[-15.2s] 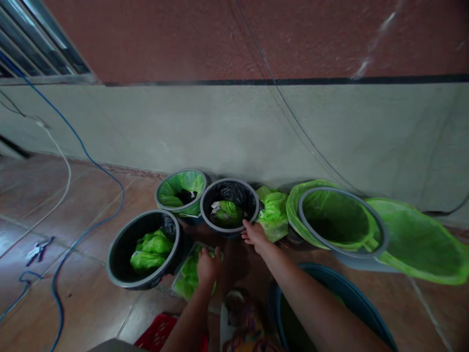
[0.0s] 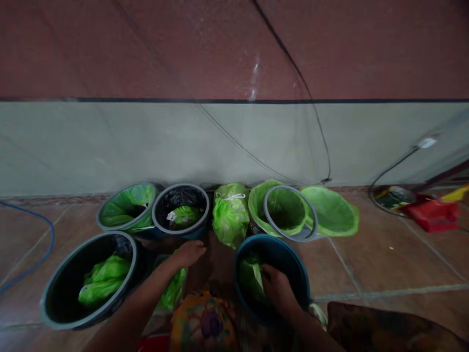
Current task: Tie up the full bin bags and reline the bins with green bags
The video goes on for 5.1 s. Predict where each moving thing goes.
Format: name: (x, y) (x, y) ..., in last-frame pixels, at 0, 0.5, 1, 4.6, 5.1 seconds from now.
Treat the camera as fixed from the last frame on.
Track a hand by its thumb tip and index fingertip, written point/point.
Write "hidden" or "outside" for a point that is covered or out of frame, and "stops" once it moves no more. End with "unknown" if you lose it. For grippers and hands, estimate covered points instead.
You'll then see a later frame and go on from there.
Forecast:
empty green bin liner: (253, 279) (267, 289) (276, 300) (317, 317) outside
left hand: (205, 252)/(204, 256) (243, 261)/(243, 263) (271, 312)/(266, 295) (219, 275)/(210, 246) (193, 280)/(207, 269)
right hand: (264, 275)/(257, 276) (279, 287)/(268, 283) (268, 312)/(252, 295) outside unknown

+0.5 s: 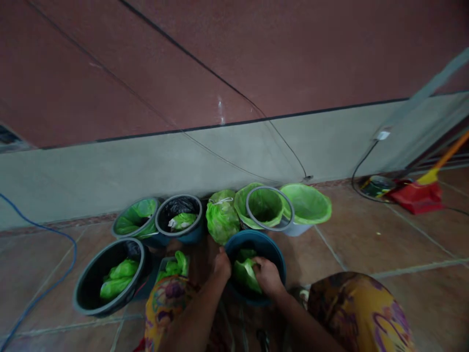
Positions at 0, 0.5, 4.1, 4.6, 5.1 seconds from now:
empty green bin liner: (247, 271) (248, 273) (252, 262) (253, 275) (287, 278)
left hand: (229, 252)/(231, 255) (240, 279)/(241, 270) (200, 254)/(194, 235) (177, 251)/(188, 246) (219, 285)/(221, 276)
right hand: (255, 267)/(248, 266) (242, 283)/(230, 272) (331, 241)/(329, 237) (344, 250)/(338, 244) (433, 231)/(417, 228)

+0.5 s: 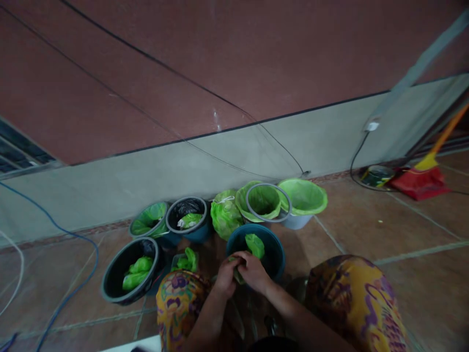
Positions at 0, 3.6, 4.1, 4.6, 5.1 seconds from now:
empty green bin liner: (248, 256) (246, 240) (245, 246) (268, 242) (265, 264)
left hand: (241, 260)/(242, 255) (205, 241)/(199, 226) (186, 237)/(195, 234) (222, 264)/(223, 257) (200, 247)/(203, 248)
right hand: (243, 265)/(232, 257) (296, 209)/(298, 209) (299, 212)/(300, 211) (324, 182)/(327, 185) (318, 199)/(326, 202)

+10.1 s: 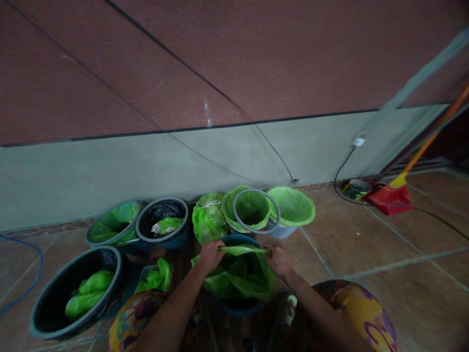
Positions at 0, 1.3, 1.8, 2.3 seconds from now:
empty green bin liner: (239, 273) hidden (239, 263) (240, 264)

